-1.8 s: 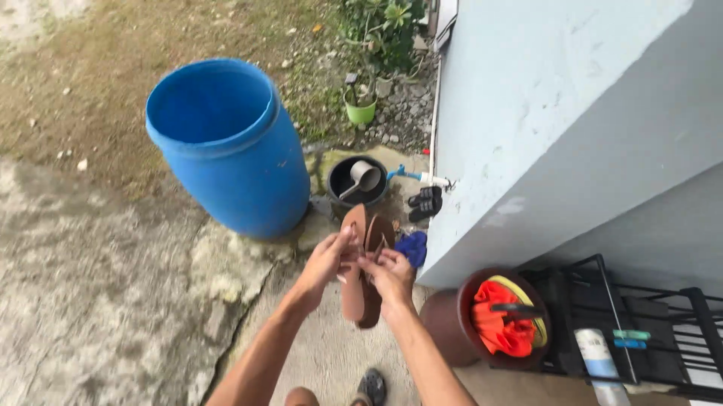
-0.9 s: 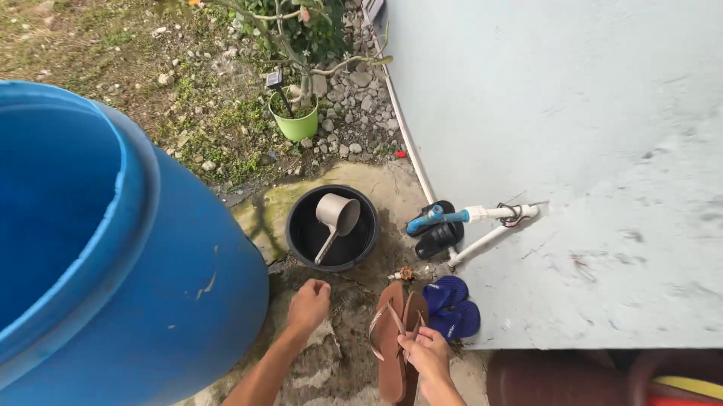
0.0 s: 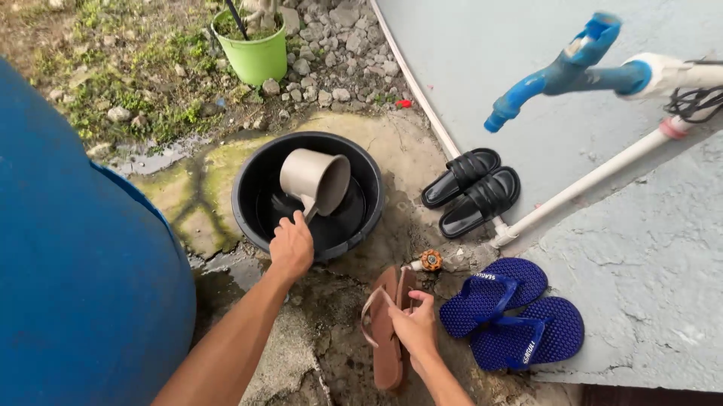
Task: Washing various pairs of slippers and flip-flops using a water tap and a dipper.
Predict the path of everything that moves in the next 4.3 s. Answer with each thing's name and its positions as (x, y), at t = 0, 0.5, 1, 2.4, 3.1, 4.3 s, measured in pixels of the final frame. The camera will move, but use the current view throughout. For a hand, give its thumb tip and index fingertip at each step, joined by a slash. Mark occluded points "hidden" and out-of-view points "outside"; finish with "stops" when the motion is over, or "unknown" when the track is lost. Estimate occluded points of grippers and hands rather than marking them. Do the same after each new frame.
brown flip-flop: (385, 328) (432, 304) (495, 209) (505, 219) (475, 208) (476, 214)
brown flip-flop: (404, 304) (429, 236) (549, 156) (573, 155) (526, 235) (520, 243)
blue tap handle: (592, 38) (592, 38) outside outside outside outside
left hand: (304, 234)/(298, 215) (507, 70)/outside outside outside (534, 152)/(528, 148) (502, 125)/(506, 116)
right hand: (391, 309)/(414, 295) (430, 251)/(444, 230) (550, 145)/(531, 149) (563, 161)/(562, 159) (500, 204)/(510, 200) (497, 220)/(494, 209)

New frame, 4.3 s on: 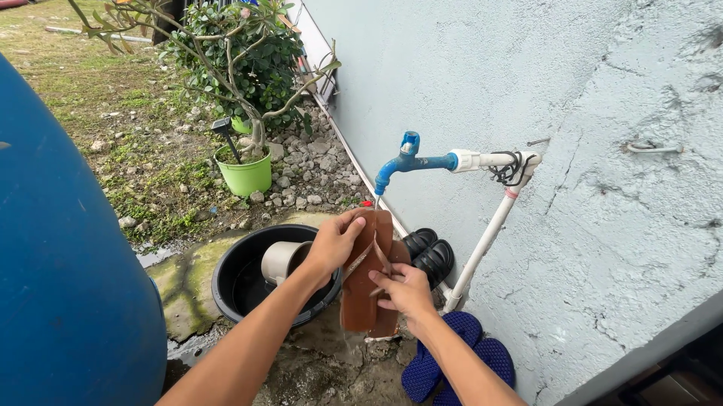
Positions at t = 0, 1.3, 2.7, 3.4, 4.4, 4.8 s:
brown flip-flop: (361, 271) (353, 294) (310, 312) (313, 311) (310, 309) (306, 313)
brown flip-flop: (392, 288) (381, 312) (369, 295) (365, 292) (360, 290) (369, 283)
left hand: (362, 221)/(371, 217) (351, 268)/(343, 271) (316, 286)/(309, 294) stops
right hand: (372, 272)/(379, 269) (366, 300)/(368, 294) (368, 268)/(367, 279) (370, 266)/(368, 276) (362, 265)/(360, 278) (374, 260)/(372, 273)

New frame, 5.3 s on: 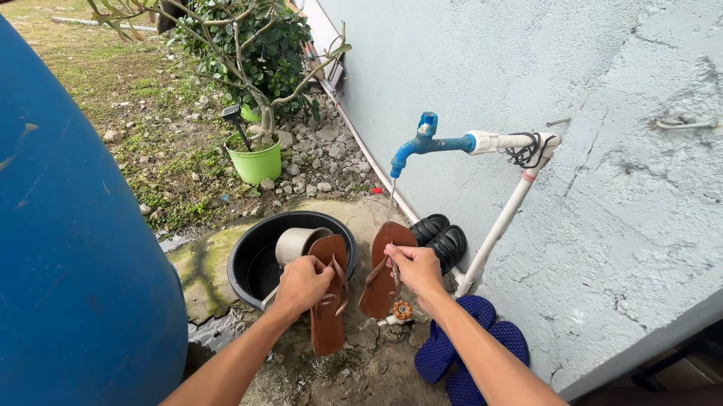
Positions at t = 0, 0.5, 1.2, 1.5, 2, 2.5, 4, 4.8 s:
brown flip-flop: (328, 295) (330, 295) (355, 268) (359, 266) (364, 257) (367, 251) (341, 283) (350, 269)
brown flip-flop: (385, 271) (390, 267) (392, 252) (396, 250) (400, 247) (403, 245) (380, 271) (382, 267)
left hand: (330, 270)/(322, 279) (332, 271)/(324, 279) (351, 248)/(349, 253) (356, 244)/(354, 248) (361, 236)/(360, 240) (364, 231)/(362, 233) (346, 257)/(343, 260) (353, 246)/(349, 248)
right hand: (387, 247)/(387, 265) (393, 244)/(392, 262) (393, 233)/(392, 237) (398, 230)/(395, 234) (401, 228)/(399, 232) (406, 224)/(403, 229) (381, 248)/(380, 258) (387, 244)/(385, 254)

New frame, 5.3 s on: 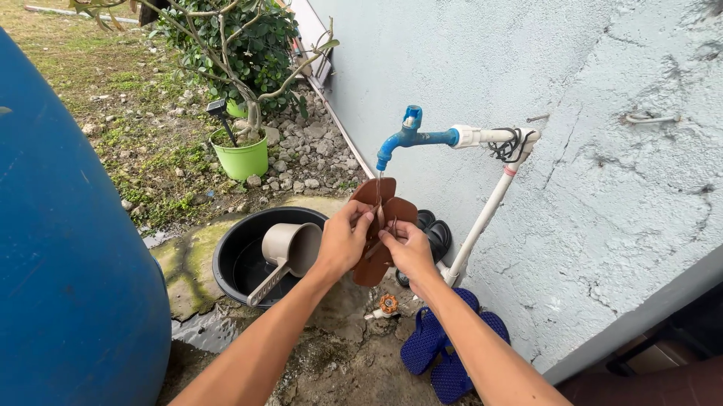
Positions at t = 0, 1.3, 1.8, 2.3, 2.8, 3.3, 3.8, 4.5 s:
brown flip-flop: (368, 214) (362, 243) (363, 249) (362, 257) (361, 249) (368, 233) (377, 246) (395, 164)
brown flip-flop: (384, 242) (387, 262) (389, 264) (385, 264) (385, 258) (393, 259) (405, 270) (479, 205)
blue tap handle: (412, 117) (412, 117) (412, 117) (429, 131) (415, 140) (407, 141) (398, 131) (398, 131)
left hand: (368, 214)/(367, 214) (364, 226)/(368, 217) (395, 109)/(382, 93) (462, 123)/(442, 123) (421, 156)/(415, 154) (423, 154)/(406, 159) (367, 206)/(354, 207) (394, 177)/(376, 206)
right hand: (380, 231)/(384, 226) (376, 240)/(379, 237) (380, 236)/(382, 236) (381, 225)/(384, 227) (381, 221)/(381, 219) (384, 224)/(385, 224) (388, 249)/(392, 250) (482, 198)/(449, 210)

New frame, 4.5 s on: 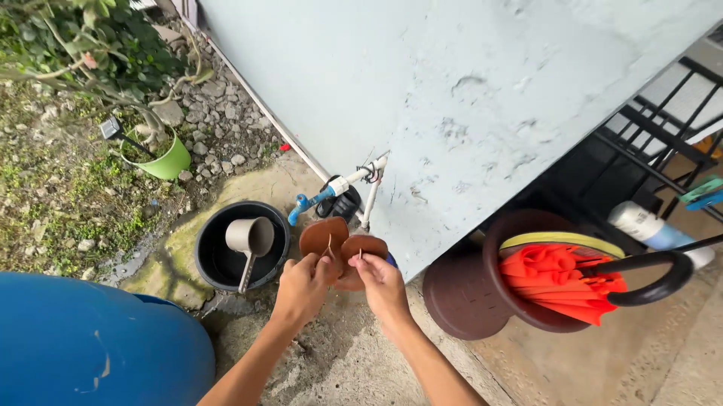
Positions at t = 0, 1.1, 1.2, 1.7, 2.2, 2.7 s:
brown flip-flop: (323, 245) (399, 281) (407, 281) (419, 255) (410, 260) (410, 263)
brown flip-flop: (360, 258) (429, 302) (433, 299) (434, 268) (430, 259) (427, 265)
left hand: (325, 259)/(322, 263) (402, 293)/(395, 294) (409, 289)/(403, 290) (423, 261)/(416, 263) (411, 262)/(407, 267) (412, 278)/(400, 268)
right hand: (359, 261)/(351, 259) (431, 304)/(425, 303) (437, 299)/(431, 298) (433, 268)/(431, 267) (432, 260)/(432, 258) (431, 271)/(440, 259)

